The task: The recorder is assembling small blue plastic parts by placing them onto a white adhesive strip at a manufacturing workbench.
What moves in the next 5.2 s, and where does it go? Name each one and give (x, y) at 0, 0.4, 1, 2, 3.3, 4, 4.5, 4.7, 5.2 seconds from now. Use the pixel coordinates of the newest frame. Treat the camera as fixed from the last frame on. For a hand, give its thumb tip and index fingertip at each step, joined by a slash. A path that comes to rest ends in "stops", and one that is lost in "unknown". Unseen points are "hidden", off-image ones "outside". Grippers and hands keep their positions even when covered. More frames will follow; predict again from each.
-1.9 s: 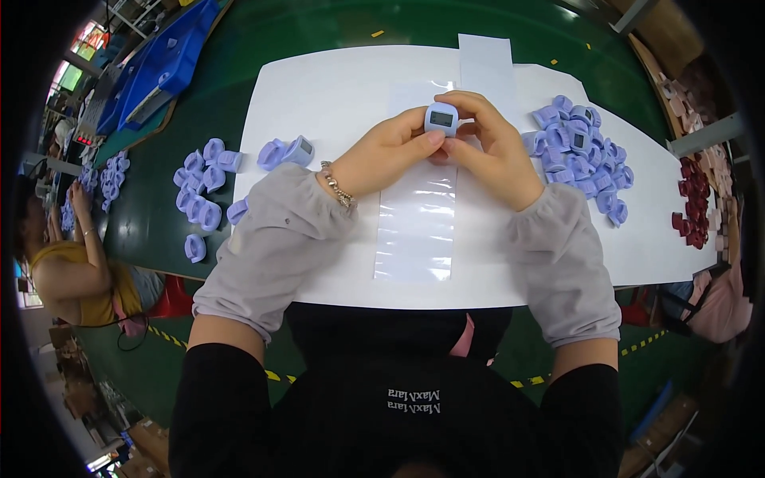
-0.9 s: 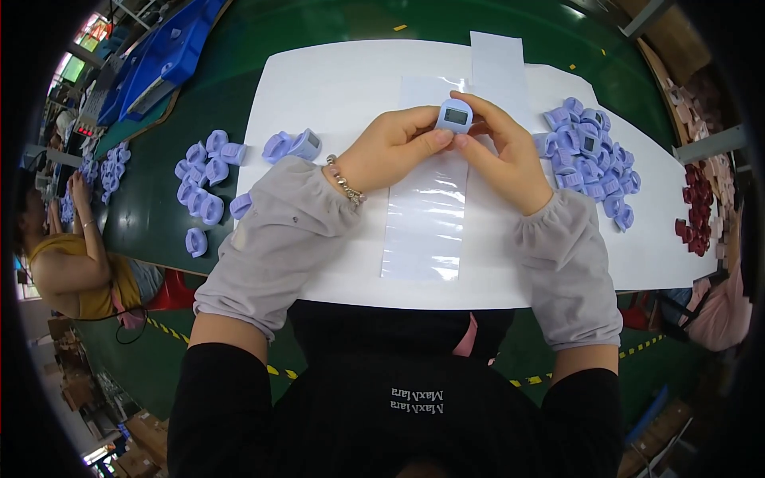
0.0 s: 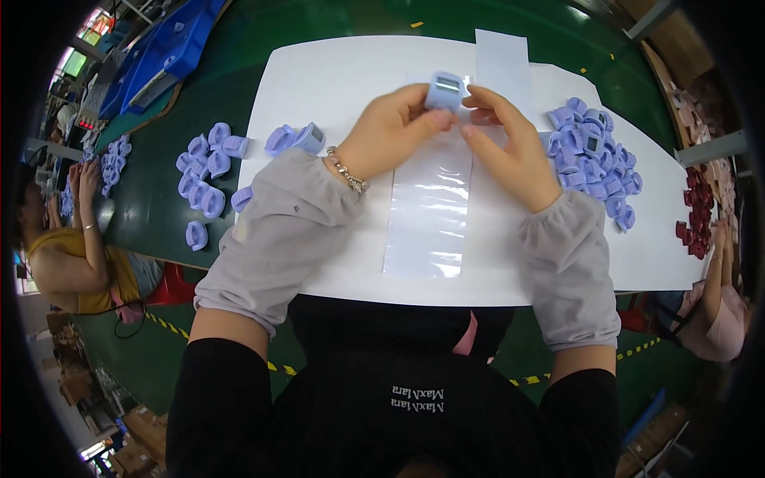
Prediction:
lavender digital ring counter: (445, 91) (427, 80) (426, 79) (459, 117) (463, 118) (620, 107) (628, 139) stops
lavender digital ring counter: (308, 139) (308, 139) (308, 139) (308, 139) (308, 139) (308, 139) (416, 93) (465, 105) (454, 95)
glossy white film strip: (430, 189) (439, 174) (441, 165) (449, 195) stops
left hand: (444, 117)/(455, 105) (436, 106)/(434, 91) (440, 111)/(432, 86) (452, 137)/(460, 121) (456, 141)/(463, 125) (334, 115)/(313, 102) (415, 115)/(410, 103) (460, 119)/(470, 109) (446, 114)/(459, 104)
right hand: (466, 137)/(465, 100) (461, 153)/(458, 132) (464, 130)/(459, 122) (476, 132)/(481, 128) (473, 128)/(475, 120) (609, 107)/(555, 64) (479, 125)/(466, 96) (473, 130)/(467, 86) (472, 165)/(467, 122)

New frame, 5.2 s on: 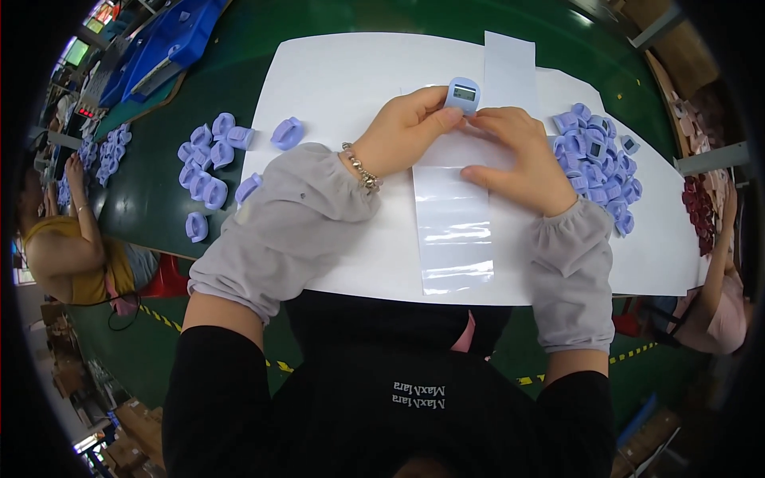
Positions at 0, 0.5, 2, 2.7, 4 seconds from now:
lavender digital ring counter: (463, 96) (441, 77) (438, 78) (445, 81) (474, 120)
glossy white film strip: (452, 194) (456, 169) (458, 168) (462, 168) (484, 188)
left hand: (454, 113)/(466, 104) (455, 110)/(449, 85) (458, 107)/(446, 87) (463, 115)/(450, 86) (468, 141)/(474, 124)
right hand: (477, 165)/(474, 123) (477, 144)/(480, 123) (471, 128)/(475, 123) (470, 129)/(478, 125) (486, 142)/(487, 134)

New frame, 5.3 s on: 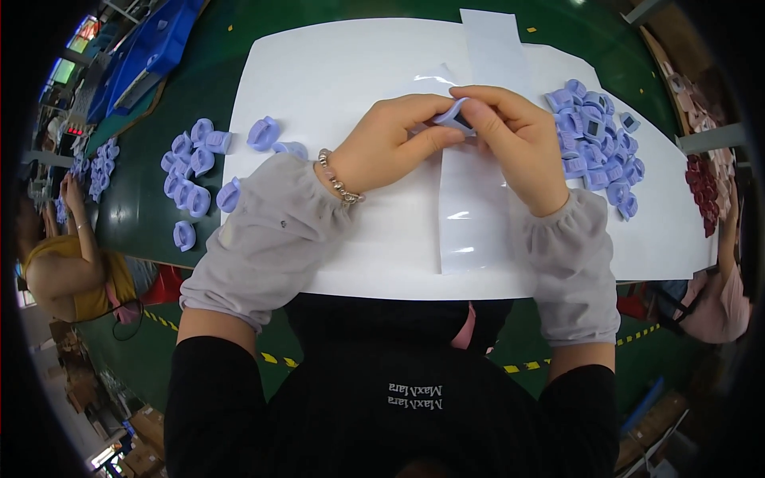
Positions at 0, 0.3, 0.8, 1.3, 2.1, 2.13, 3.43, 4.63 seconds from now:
lavender digital ring counter: (455, 116) (528, 106) hidden hidden hidden hidden hidden hidden
lavender digital ring counter: (290, 149) (288, 149) (284, 148) (405, 58) (456, 81) (456, 81) (444, 63) (447, 64)
glossy white film strip: (473, 177) (473, 177) (473, 177) (466, 168) (445, 161) (445, 161) (440, 164) (449, 148)
left hand: (453, 140)/(460, 114) (400, 112)/(393, 83) (298, 158)/(279, 142) (416, 61)/(406, 87) (444, 94)/(461, 88) (443, 94)/(459, 88) (437, 77)/(454, 75) (449, 99)/(445, 69)
right hand: (464, 119)/(458, 96) (522, 110)/(524, 91) (507, 98)/(507, 72) (469, 132)/(467, 118) (466, 110)/(465, 62) (467, 113)/(466, 64) (461, 136)/(457, 98) (477, 102)/(473, 85)

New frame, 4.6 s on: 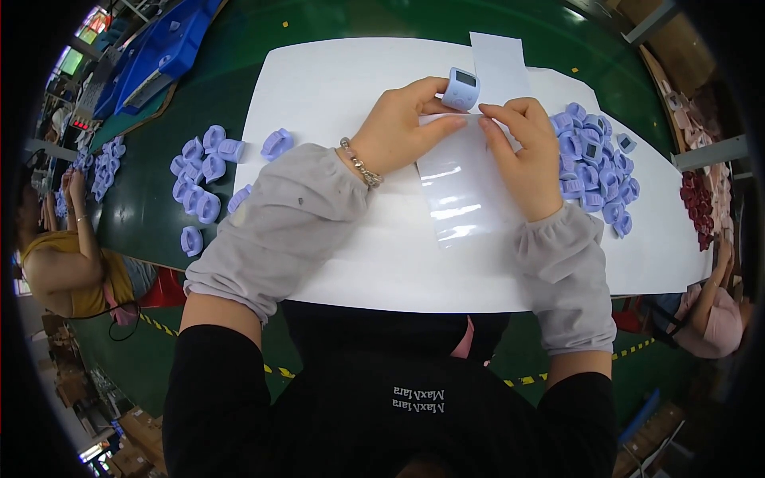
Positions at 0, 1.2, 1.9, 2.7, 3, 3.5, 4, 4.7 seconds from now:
lavender digital ring counter: (461, 88) (480, 115) (479, 116) (478, 119) (477, 93) (138, 13) hidden hidden
lavender digital ring counter: (277, 145) (277, 145) (277, 145) (277, 145) (277, 145) (277, 145) (272, 145) (472, 123)
glossy white film strip: (461, 170) (448, 187) (448, 187) (448, 187) (448, 187) (426, 190) (436, 173) (437, 184)
left hand: (462, 123)/(458, 92) (469, 135)/(476, 115) (468, 138)/(471, 119) (465, 143)/(473, 122) (460, 103)/(462, 94) (118, 31)/(125, 42) (278, 128)/(269, 116) (449, 104)/(464, 119)
right hand: (488, 126)/(484, 109) (498, 133)/(498, 129) (493, 132)/(497, 128) (486, 121)/(485, 112) (490, 131)/(485, 117) (453, 184)/(448, 149) (463, 161)/(453, 130) (477, 139)/(468, 89)

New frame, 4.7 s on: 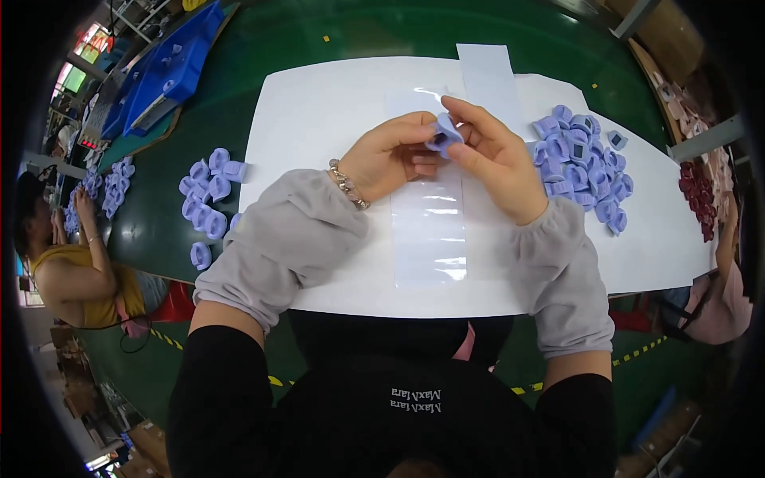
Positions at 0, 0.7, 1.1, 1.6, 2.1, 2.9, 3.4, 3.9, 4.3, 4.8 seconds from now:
lavender digital ring counter: (445, 135) (449, 127) (421, 102) (414, 103) (423, 109) (423, 112) (448, 128) (451, 134) stops
glossy white film strip: (427, 195) (427, 195) (420, 198) (440, 194) (434, 189) (440, 192) (451, 227) stops
left hand: (427, 119)/(443, 132) (438, 146)/(448, 130) (422, 118)/(431, 107) (426, 122)/(417, 105) (434, 137)/(425, 112) (437, 129)/(427, 112) (441, 145)/(448, 123) unknown
right hand: (455, 149)/(445, 103) (457, 152)/(454, 103) (446, 174)/(441, 141) (450, 155)/(445, 139) (458, 142)/(460, 129) (458, 150)/(458, 143) (473, 139)/(473, 135) (468, 141)/(470, 136) (468, 143)/(471, 138) (466, 139)/(470, 128)

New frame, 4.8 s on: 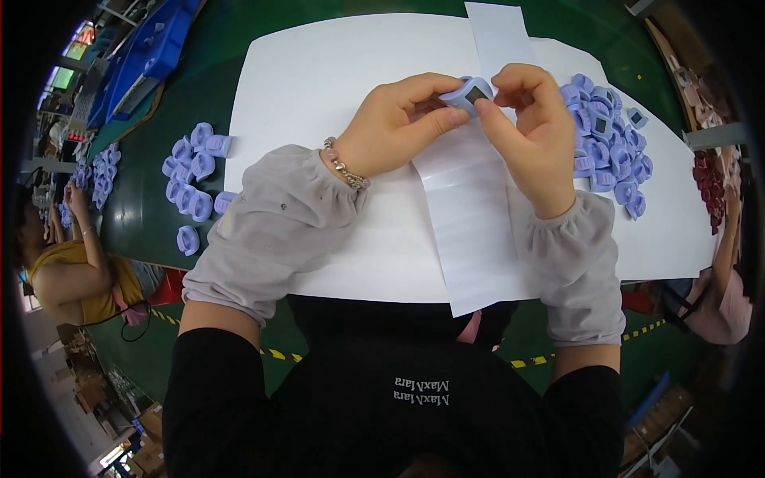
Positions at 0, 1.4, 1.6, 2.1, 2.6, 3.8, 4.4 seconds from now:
lavender digital ring counter: (225, 202) (297, 67) (393, 33) (422, 71) (437, 73) (425, 42) (425, 41)
glossy white film strip: (466, 203) (424, 150) (434, 131) (439, 144) (439, 144) (443, 152) (445, 145)
left hand: (457, 117)/(467, 92) (327, 70)/(310, 74) (390, 27)/(387, 46) (418, 65)/(421, 83) (439, 90)/(441, 71) (420, 61)/(429, 47) (419, 60)/(428, 42)
right hand: (484, 103)/(489, 90) (435, 124)/(423, 95) (437, 105)/(430, 78) (444, 88)/(431, 57) (454, 84)/(442, 58) (438, 121)/(434, 81) (439, 118)/(436, 85)

